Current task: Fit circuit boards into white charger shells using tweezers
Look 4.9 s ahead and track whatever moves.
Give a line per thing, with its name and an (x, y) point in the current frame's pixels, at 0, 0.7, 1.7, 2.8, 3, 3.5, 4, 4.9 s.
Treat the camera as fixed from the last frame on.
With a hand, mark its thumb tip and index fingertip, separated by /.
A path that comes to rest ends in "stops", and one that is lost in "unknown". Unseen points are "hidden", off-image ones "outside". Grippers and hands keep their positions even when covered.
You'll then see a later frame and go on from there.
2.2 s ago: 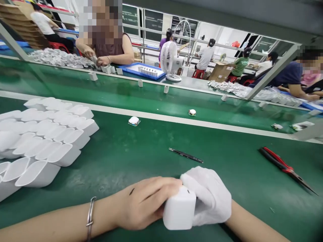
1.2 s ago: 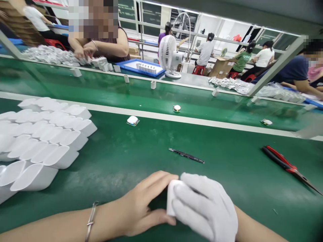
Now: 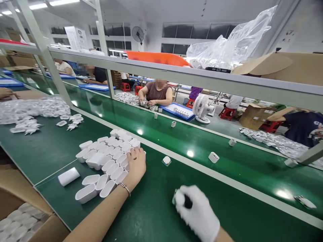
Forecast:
white charger shell: (134, 144) (181, 195) (184, 209) (183, 208) (184, 211) (184, 210) (184, 209) (187, 216)
circuit board with white pad: (179, 198) (201, 202) (193, 200) (188, 197) (189, 199) (188, 198) (187, 197) (191, 206)
left hand: (142, 157)/(143, 153) (179, 200)/(187, 181) (180, 216)/(194, 203) (179, 215)/(193, 205) (179, 215)/(193, 207) (178, 216)/(193, 206) (178, 216)/(193, 206) (180, 226)/(197, 219)
right hand: (185, 200)/(181, 202) (200, 216)/(203, 203) (196, 219)/(191, 207) (195, 219)/(190, 205) (197, 221)/(193, 209) (195, 220)/(192, 206) (196, 218)/(189, 204) (189, 223)/(190, 194)

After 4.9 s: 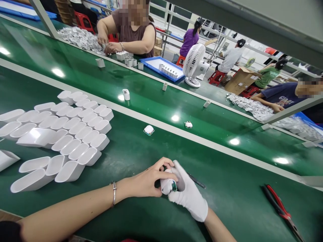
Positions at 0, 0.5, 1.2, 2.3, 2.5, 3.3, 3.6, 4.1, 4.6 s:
white charger shell: (167, 184) (175, 176) (168, 169) stops
circuit board with white pad: (173, 186) (175, 185) (169, 169) stops
black tweezers: (194, 179) (194, 179) (194, 179) (184, 169) (184, 170) (183, 168) stops
left hand: (160, 191)/(177, 185) (173, 197)/(178, 169) (167, 173)/(168, 160) (167, 175)/(173, 163) (167, 175)/(173, 164) stops
right hand: (168, 192)/(172, 164) (173, 187)/(177, 168) (177, 125)/(181, 118) (192, 172)/(186, 170) (195, 175)/(187, 170) (202, 182)/(186, 168) (200, 176)/(183, 165) (202, 174)/(184, 165) (199, 174)/(182, 165)

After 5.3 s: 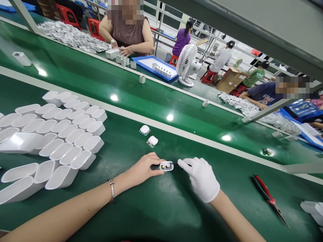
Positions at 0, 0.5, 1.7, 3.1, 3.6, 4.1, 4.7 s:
white charger shell: (167, 166) (165, 169) (91, 86) stops
white charger shell: hidden hidden (143, 149) (157, 159) (156, 160) (159, 160) (157, 165)
circuit board with white pad: (152, 141) (152, 141) (159, 151) (165, 160) (162, 160) (159, 160) (157, 166)
black tweezers: (178, 163) (187, 164) hidden (198, 174) (198, 174) (187, 160) (167, 162)
left hand: (165, 173)/(171, 164) (163, 174)/(169, 165) (146, 152)/(154, 139) (156, 163)/(166, 150) (156, 164)/(165, 153) (158, 167)/(165, 153) (155, 170)/(170, 161)
right hand: (193, 169)/(177, 161) (193, 168)/(188, 161) (162, 155)/(159, 146) (168, 164)/(169, 160) (166, 167)/(162, 158) (182, 161)/(183, 159) (173, 163)/(167, 164)

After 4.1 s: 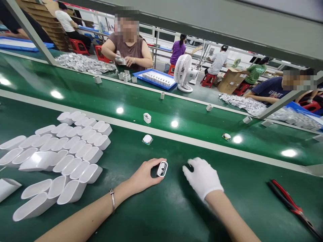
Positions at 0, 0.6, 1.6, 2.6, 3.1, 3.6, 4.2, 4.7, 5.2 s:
white charger shell: (162, 169) (156, 175) (158, 188) (157, 189) (155, 185) (163, 188) (169, 206) (174, 145) (160, 121)
white charger shell: (91, 173) (91, 173) (91, 173) (91, 173) (91, 173) (91, 173) (91, 173) (91, 173) (99, 168)
circuit board with white pad: (227, 136) (227, 136) (227, 136) (227, 136) (227, 136) (227, 136) (227, 136) (227, 136) (146, 119)
black tweezers: (191, 167) (171, 171) (196, 172) stops
left hand: (162, 177)/(168, 161) (159, 179)/(174, 169) (156, 177)/(167, 166) (169, 190)/(159, 157) (168, 180)/(166, 158) (168, 186)/(171, 166) (163, 196)/(176, 196) (142, 164)/(137, 154) (95, 173)/(101, 171)
right hand: (186, 168)/(188, 166) (177, 171)/(171, 173) (170, 185)/(166, 173) (171, 173)/(159, 172) (170, 176)/(170, 168) (168, 184)/(175, 167) (176, 187)/(182, 177) (182, 135)/(182, 135) (147, 121)/(152, 110)

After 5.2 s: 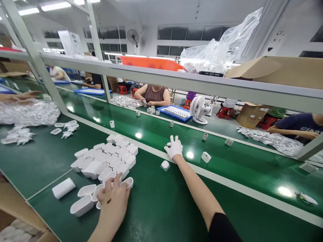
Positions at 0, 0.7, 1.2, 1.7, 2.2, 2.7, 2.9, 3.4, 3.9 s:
white charger shell: (127, 184) (172, 196) (176, 212) (177, 213) (176, 213) (180, 222) (181, 222) (183, 214) (181, 208)
circuit board with white pad: (168, 146) (192, 213) (189, 215) (186, 214) (187, 213) (193, 219) (194, 223) (195, 213) (185, 202)
black tweezers: (215, 214) (215, 214) (215, 214) (215, 214) (215, 214) (215, 214) (215, 214) (215, 214) (211, 201)
left hand: (126, 186)/(129, 187) (176, 209)/(175, 180) (175, 219)/(187, 202) (174, 218)/(186, 208) (173, 218)/(186, 209) (183, 231)/(191, 219) (184, 234)/(192, 221) (185, 227)/(188, 207) (180, 219)/(184, 196)
right hand: (167, 148)/(172, 139) (193, 223)/(190, 208) (191, 229)/(192, 221) (188, 228)/(186, 218) (188, 226)/(184, 215) (186, 226)/(182, 203) (185, 225)/(184, 223) (185, 217)/(185, 204) (214, 206)/(209, 203)

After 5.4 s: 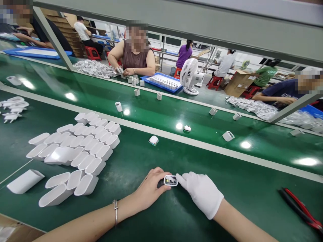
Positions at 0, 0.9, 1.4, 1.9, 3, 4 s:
white charger shell: (171, 180) (171, 181) (170, 181) (170, 183) (154, 179) (198, 133)
circuit board with white pad: (187, 128) (187, 128) (187, 128) (187, 128) (163, 149) (167, 158)
black tweezers: (178, 178) (179, 177) (178, 178) (191, 177) (187, 175) (187, 175)
left hand: (170, 187)/(174, 179) (169, 187)/(173, 180) (169, 188)/(174, 179) (169, 187)/(174, 178) (150, 181)/(152, 177) (111, 153)/(113, 147)
right hand: (189, 182)/(179, 179) (186, 179)/(178, 177) (191, 183)/(179, 180) (197, 179)/(192, 178) (169, 148)/(163, 144) (198, 131)/(199, 134)

